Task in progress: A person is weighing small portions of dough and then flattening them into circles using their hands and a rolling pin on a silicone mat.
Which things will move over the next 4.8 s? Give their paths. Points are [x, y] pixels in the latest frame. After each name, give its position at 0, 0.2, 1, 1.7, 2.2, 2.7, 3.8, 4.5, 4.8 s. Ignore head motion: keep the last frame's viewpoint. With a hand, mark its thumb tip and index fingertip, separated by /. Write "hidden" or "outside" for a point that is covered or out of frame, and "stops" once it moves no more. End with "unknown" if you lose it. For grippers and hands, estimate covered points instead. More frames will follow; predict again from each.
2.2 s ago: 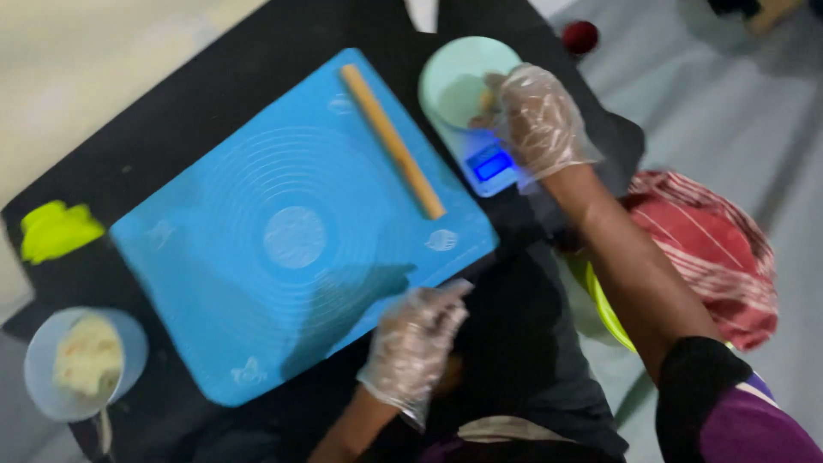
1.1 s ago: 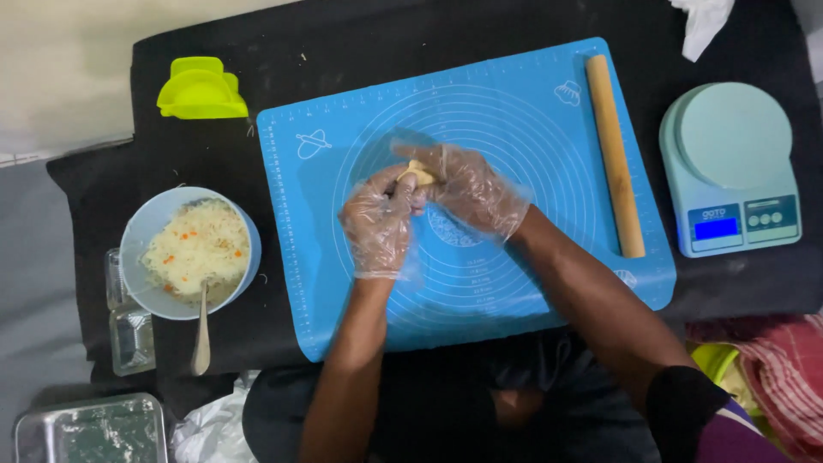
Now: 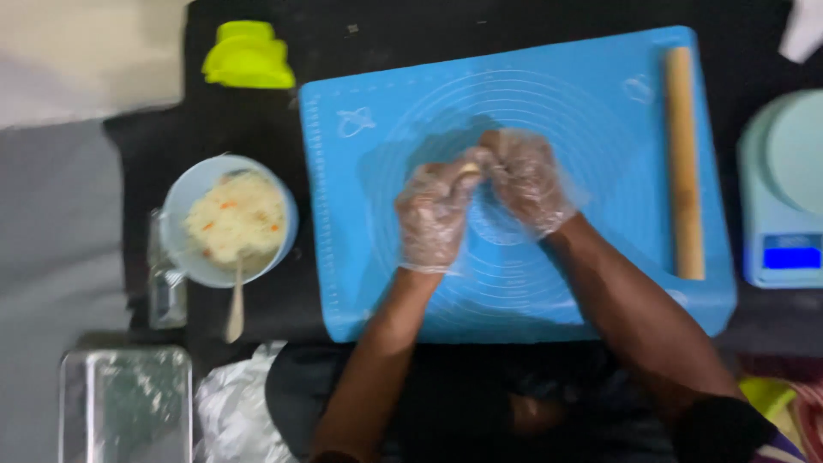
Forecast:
left hand: [483, 166]/[471, 163] [459, 159]/[454, 167] [456, 162]/[461, 161] [456, 162]/[453, 166] [483, 167]/[470, 162] [478, 168]/[466, 156] [468, 163]/[467, 176] [482, 167]/[474, 169] [455, 166]/[462, 175]
right hand: [471, 156]/[479, 158] [462, 167]/[466, 131] [469, 155]/[473, 146] [468, 161]/[473, 167] [472, 159]/[479, 172] [465, 163]/[473, 180] [455, 176]/[461, 171] [461, 162]/[464, 151] [461, 157]/[463, 149]

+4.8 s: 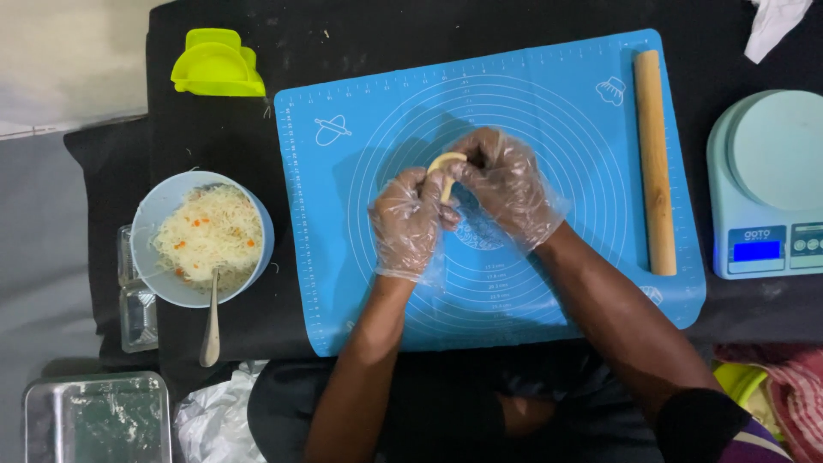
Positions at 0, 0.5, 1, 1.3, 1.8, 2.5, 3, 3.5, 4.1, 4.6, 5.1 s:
small pale dough piece: [445, 167] [428, 166] [447, 170] [455, 177] [465, 179] [425, 170] [449, 177] [452, 168] [448, 161] [444, 169] [454, 172]
left hand: [435, 172]/[442, 180] [444, 168]/[435, 166] [442, 180]/[420, 136] [453, 185]/[429, 133] [459, 189]/[438, 135] [434, 170]/[416, 161] [462, 182]/[452, 173] [451, 177]/[449, 198] [446, 175]/[452, 190] [460, 175]/[456, 186] [456, 169]/[449, 184]
right hand: [440, 163]/[443, 155] [436, 189]/[441, 173] [435, 172]/[441, 149] [439, 165]/[445, 157] [457, 151]/[449, 159] [423, 191]/[429, 164] [457, 157]/[465, 166] [436, 164]/[445, 165] [433, 168]/[444, 154] [452, 161]/[451, 138] [454, 149]/[463, 143]

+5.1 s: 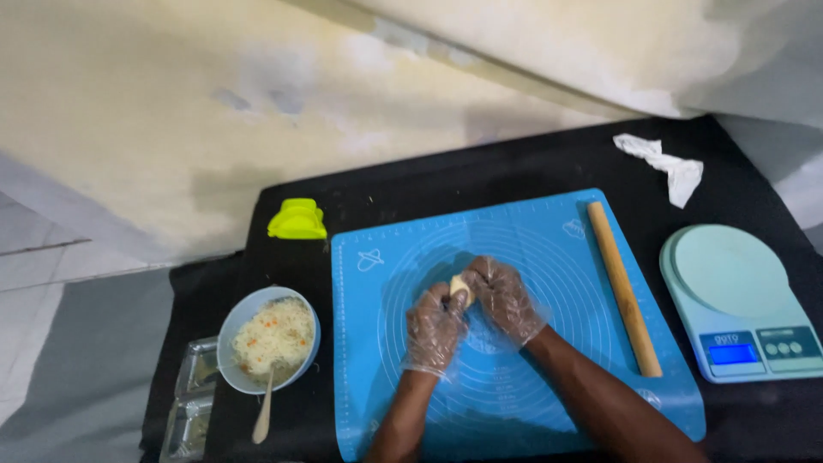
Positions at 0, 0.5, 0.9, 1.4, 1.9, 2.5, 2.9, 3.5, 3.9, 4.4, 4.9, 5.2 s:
small pale dough piece: [460, 289] [452, 293] [454, 284] [465, 300] [448, 278] [452, 301] [462, 302] [441, 295] [448, 287] [436, 289] [448, 293] [453, 281]
left hand: [461, 287]/[457, 298] [434, 286]/[446, 304] [463, 295]/[458, 303] [480, 302]/[471, 298] [450, 287]/[440, 288] [445, 293]/[446, 297] [457, 293]/[456, 296] [435, 285]/[438, 292] [447, 287]/[445, 293] [437, 283]/[437, 283] [446, 287]/[445, 288] [447, 287]/[442, 280]
right hand: [459, 272]/[467, 269] [449, 285]/[453, 292] [450, 280]/[450, 288] [461, 278]/[458, 277] [438, 288]/[445, 277] [454, 288]/[457, 292] [460, 277]/[458, 285] [448, 295]/[443, 284] [454, 278]/[453, 273] [435, 304]/[438, 288] [456, 286]/[461, 284] [444, 284]/[451, 270]

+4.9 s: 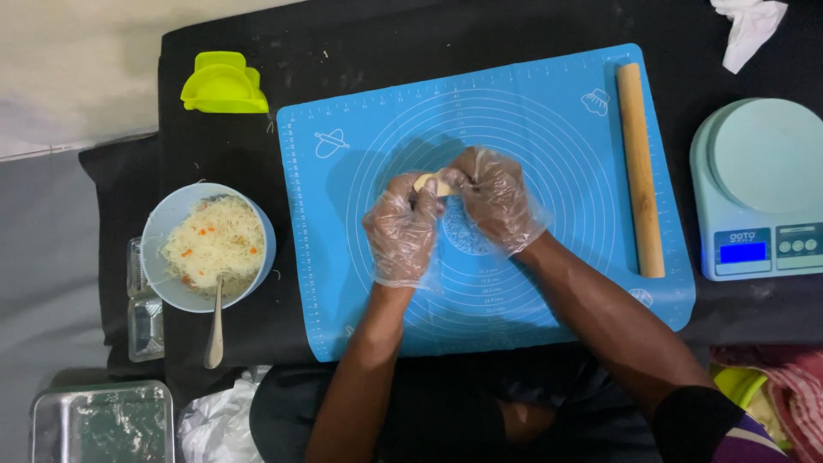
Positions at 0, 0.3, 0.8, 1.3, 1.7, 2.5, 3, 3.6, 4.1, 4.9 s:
small pale dough piece: [433, 185] [440, 171] [440, 171] [420, 174] [435, 179] [454, 184] [444, 183] [548, 337] [615, 449] [558, 296]
left hand: [431, 179]/[430, 181] [432, 179]/[426, 169] [437, 186]/[431, 178] [428, 173]/[420, 168] [427, 181]/[424, 171] [455, 189]/[445, 182] [464, 191]/[439, 177] [557, 347]/[531, 358] [610, 459]/[565, 441] [539, 294]/[523, 307]
right hand: [443, 176]/[449, 173] [429, 174]/[438, 155] [445, 164]/[443, 153] [438, 187]/[439, 182] [422, 194]/[429, 177] [438, 180]/[443, 165] [437, 178]/[443, 183] [560, 329]/[553, 338] outside [579, 277]/[553, 294]

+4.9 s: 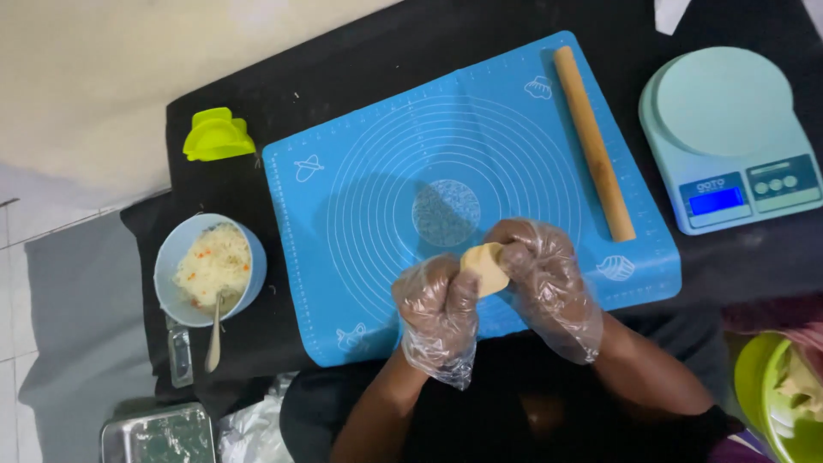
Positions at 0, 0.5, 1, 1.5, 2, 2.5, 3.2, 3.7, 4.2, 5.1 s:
small pale dough piece: [485, 268] [487, 239] [500, 252] [483, 237] [478, 236] [487, 244] [493, 225] [487, 239] [481, 229] [490, 239]
left hand: [468, 268]/[466, 284] [511, 245]/[482, 251] [483, 245]/[479, 245] [485, 234]/[473, 244] [492, 232]/[473, 232] [484, 234]/[481, 249] [512, 229]/[489, 217] [474, 228]/[478, 239] [478, 227]/[472, 239] [503, 228]/[481, 227]
right hand: [489, 245]/[479, 266] [492, 238]/[491, 244] [500, 214]/[489, 227] [483, 231]/[481, 230] [475, 239]/[474, 230] [483, 228]/[477, 223] [489, 218]/[493, 217] [484, 223]/[488, 223] [467, 248]/[470, 215] [496, 226]/[489, 230]

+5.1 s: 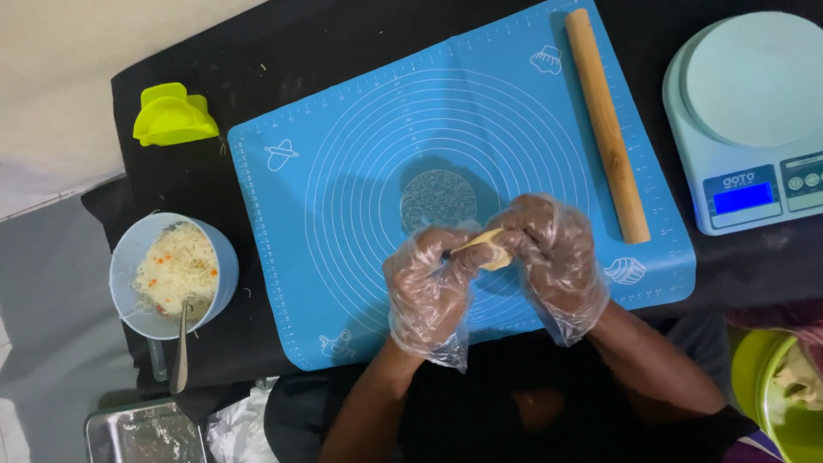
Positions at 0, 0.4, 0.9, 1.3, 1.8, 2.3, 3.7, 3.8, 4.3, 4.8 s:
small pale dough piece: [487, 247] [475, 252] [484, 227] [491, 240] [476, 232] [476, 231] [485, 229] [481, 237] [483, 227] [482, 227]
left hand: [504, 238]/[478, 235] [455, 236]/[459, 243] [482, 231]/[470, 219] [474, 233]/[475, 232] [484, 235]/[467, 227] [462, 225]/[458, 213] [472, 230]/[461, 228] [461, 233]/[455, 232] [483, 229]/[475, 223] [465, 228]/[464, 225]
right hand: [495, 230]/[487, 234] [464, 252]/[471, 243] [488, 255]/[487, 196] [498, 213]/[494, 225] [463, 251]/[478, 224] [497, 212]/[485, 215] [453, 246]/[471, 224] [464, 242]/[479, 234] [479, 233]/[485, 239] [504, 223]/[485, 211]

